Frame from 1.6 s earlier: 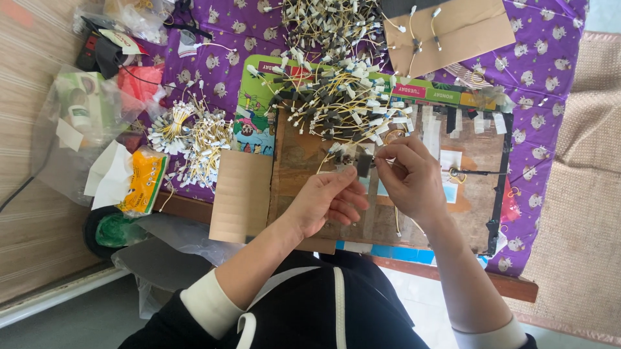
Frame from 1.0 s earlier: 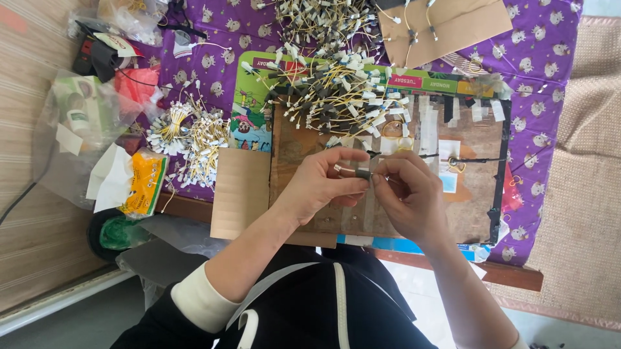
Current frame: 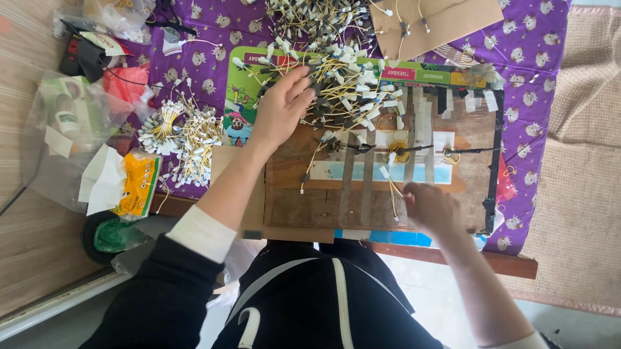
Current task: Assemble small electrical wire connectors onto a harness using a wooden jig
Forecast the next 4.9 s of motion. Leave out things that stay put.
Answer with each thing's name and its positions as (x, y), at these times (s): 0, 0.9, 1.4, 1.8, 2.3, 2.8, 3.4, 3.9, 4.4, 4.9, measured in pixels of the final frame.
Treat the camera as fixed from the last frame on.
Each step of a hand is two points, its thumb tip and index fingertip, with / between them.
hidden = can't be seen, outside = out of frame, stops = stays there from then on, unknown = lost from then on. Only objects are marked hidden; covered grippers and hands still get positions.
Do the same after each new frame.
bunch of foam-wrapped yellow wires: (335, 89) (335, 89) (335, 89) (335, 89) (335, 89) (335, 89) (335, 89) (335, 89) (329, 89) (366, 51)
yellow wire with white connectors: (398, 190) (427, 191) (347, 145) (361, 147) (358, 146) (360, 163) (363, 171) (362, 173) hidden hidden
small dark foam piece: hidden hidden (300, 178) (352, 152) (351, 148) (351, 152) (353, 166) (357, 172) hidden hidden
left hand: (314, 93)/(306, 67) (252, 246)/(238, 255) (296, 189)/(294, 157) (351, 157)/(346, 156) (353, 145)/(344, 153) (331, 126)/(356, 150) (328, 139)/(346, 132) (360, 179)/(356, 144) (340, 144)/(344, 61) (339, 46)/(358, 23)
right hand: (408, 198)/(402, 194) (432, 175)/(443, 169) (352, 145)/(347, 148) (365, 151)/(363, 140) (364, 152)/(362, 147) (366, 158)/(362, 159) (369, 169)/(367, 170) (365, 173)/(361, 176) (417, 173)/(414, 172) (410, 176)/(410, 169)

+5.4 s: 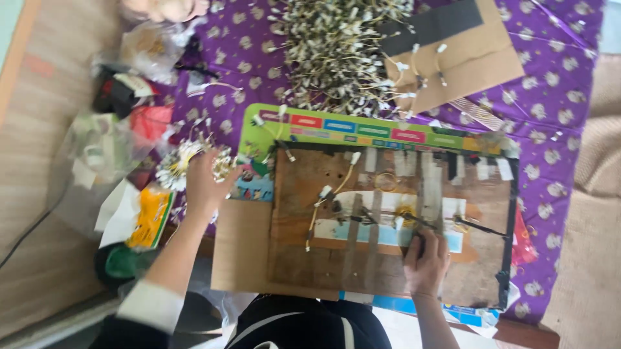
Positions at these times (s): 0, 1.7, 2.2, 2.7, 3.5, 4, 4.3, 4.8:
bunch of yellow wires with white connectors: (215, 170) (215, 170) (218, 177) (191, 173) (128, 205) (319, 246) (391, 236) (409, 237)
left hand: (243, 167)/(221, 152) (140, 287)/(134, 286) (234, 176)/(192, 166) (192, 176)/(169, 176) (136, 211)/(113, 192) (323, 243)/(310, 238) (373, 213)/(385, 217) (377, 262)/(379, 264)

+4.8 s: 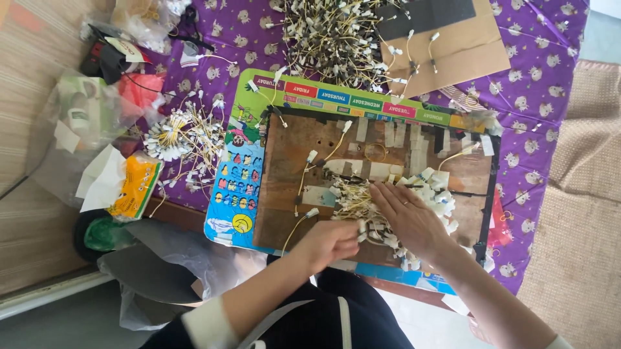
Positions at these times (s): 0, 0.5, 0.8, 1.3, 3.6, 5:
bunch of yellow wires with white connectors: (393, 208) (391, 201) (392, 200) (395, 194) (393, 204) (393, 204)
loose yellow wires with foam wraps: (308, 167) (308, 167) (306, 161) (308, 76) hidden hidden
left hand: (361, 222)/(363, 226) (333, 227)/(333, 224) (313, 183)/(299, 165) (308, 71)/(306, 61) (315, 271)/(320, 261) (149, 203)/(165, 168)
right hand: (400, 222)/(373, 188) (365, 265)/(347, 232) (359, 260)/(353, 234) (394, 220)/(363, 216) (354, 303)/(348, 294) (264, 177)/(266, 156)

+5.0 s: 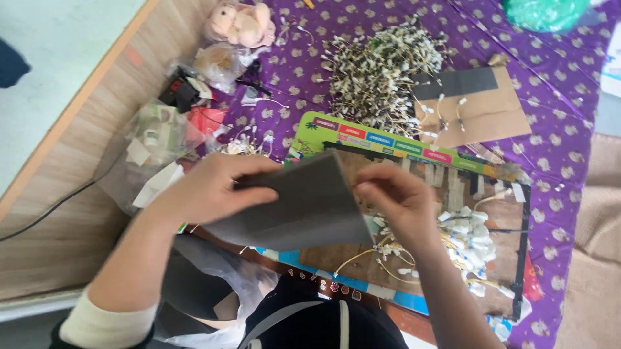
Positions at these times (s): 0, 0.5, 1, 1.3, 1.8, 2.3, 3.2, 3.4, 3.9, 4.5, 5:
dark gray pre-cut foam sheet: (291, 206) (313, 214) (311, 213) (310, 207) stops
yellow wire with white connectors: hidden hidden hidden (436, 203) (402, 195) (402, 200) (405, 202) (404, 203) (417, 198) (415, 206) (418, 214)
small dark foam piece: hidden hidden hidden hidden hidden (345, 176) (389, 211) (390, 208) (401, 201) (400, 209) (404, 218)
left hand: (274, 196)/(287, 172) (332, 171)/(340, 160) (354, 174)/(354, 169) (351, 173)/(352, 165) (351, 173)/(352, 168) (363, 175)/(349, 164) (390, 216)/(384, 214) (393, 211)/(384, 214) (386, 196)/(405, 213) (412, 212)/(400, 190) (417, 225)/(424, 191)
right hand: (354, 189)/(356, 173) (428, 231)/(421, 227) (421, 218)/(412, 221) (431, 204)/(427, 198) (402, 201)/(397, 199) (405, 204)/(400, 198) (405, 209)/(405, 198) (405, 210)/(404, 201) (420, 198)/(415, 197) (418, 210)/(415, 211) (421, 219)/(416, 223)

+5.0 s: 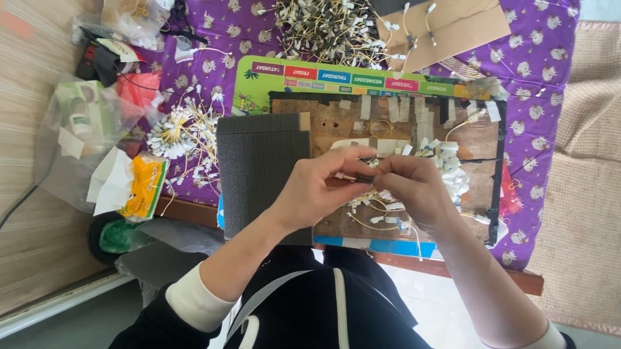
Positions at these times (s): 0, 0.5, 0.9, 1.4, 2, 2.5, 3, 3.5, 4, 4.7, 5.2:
yellow wire with white connectors: (371, 179) (340, 111) (340, 120) stops
yellow wire with white connectors: (460, 124) (464, 124) (454, 132) (457, 128) (413, 140) (357, 154) (364, 152) (363, 154) (362, 156) (362, 155) (369, 153)
small dark foam piece: (364, 178) (337, 147) (325, 133) stops
small dark foam piece: hidden hidden hidden hidden (300, 114) (303, 115) (342, 160) (351, 162) (353, 158) stops
left hand: (370, 193)/(375, 150) (340, 116)/(348, 107) (300, 140)/(308, 120) (303, 155)/(301, 142) (299, 114)/(291, 93) (294, 122)/(294, 113) (342, 169)/(339, 161) (351, 170)/(346, 165) (354, 159)/(345, 162) (355, 159)/(346, 164) (344, 159)/(352, 180)
right hand: (380, 179)/(375, 185) (458, 135)/(449, 136) (460, 125)/(459, 136) (468, 124)/(467, 122) (452, 84)/(451, 86) (350, 150)/(348, 152) (366, 158)/(365, 147) (365, 160)/(365, 152) (366, 161)/(362, 154) (368, 159)/(362, 156) (370, 153)/(365, 151)

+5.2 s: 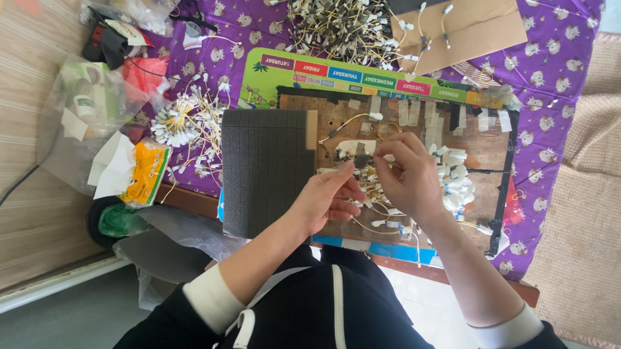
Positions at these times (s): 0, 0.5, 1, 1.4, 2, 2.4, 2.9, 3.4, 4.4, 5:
yellow wire with white connectors: (378, 160) (379, 180) (383, 190) (386, 193) (351, 114) (342, 109) stops
yellow wire with white connectors: hidden hidden hidden hidden hidden hidden (394, 145) (356, 158) (370, 163) (374, 171)
small dark foam piece: (362, 161) (370, 186) (373, 186) (359, 163) (342, 135) (333, 120) stops
small dark foam piece: hidden hidden hidden hidden hidden hidden hidden (313, 162) (361, 164) (364, 162)
left hand: (353, 164)/(358, 185) (374, 197)/(376, 167) (370, 199)/(372, 151) (382, 198)/(403, 182) (336, 102)/(338, 94) (303, 147)/(312, 131) (305, 176)/(311, 160) (314, 167)/(302, 161) (365, 163)/(352, 173) (341, 132)/(370, 160)
right hand: (379, 160)/(375, 157) (386, 179)/(384, 180) (390, 192)/(384, 194) (385, 195)/(384, 204) (408, 178)/(402, 178) (425, 209)/(405, 204) (399, 156)/(383, 131) (358, 161)/(353, 162) (375, 167)/(366, 154) (379, 175)/(375, 175)

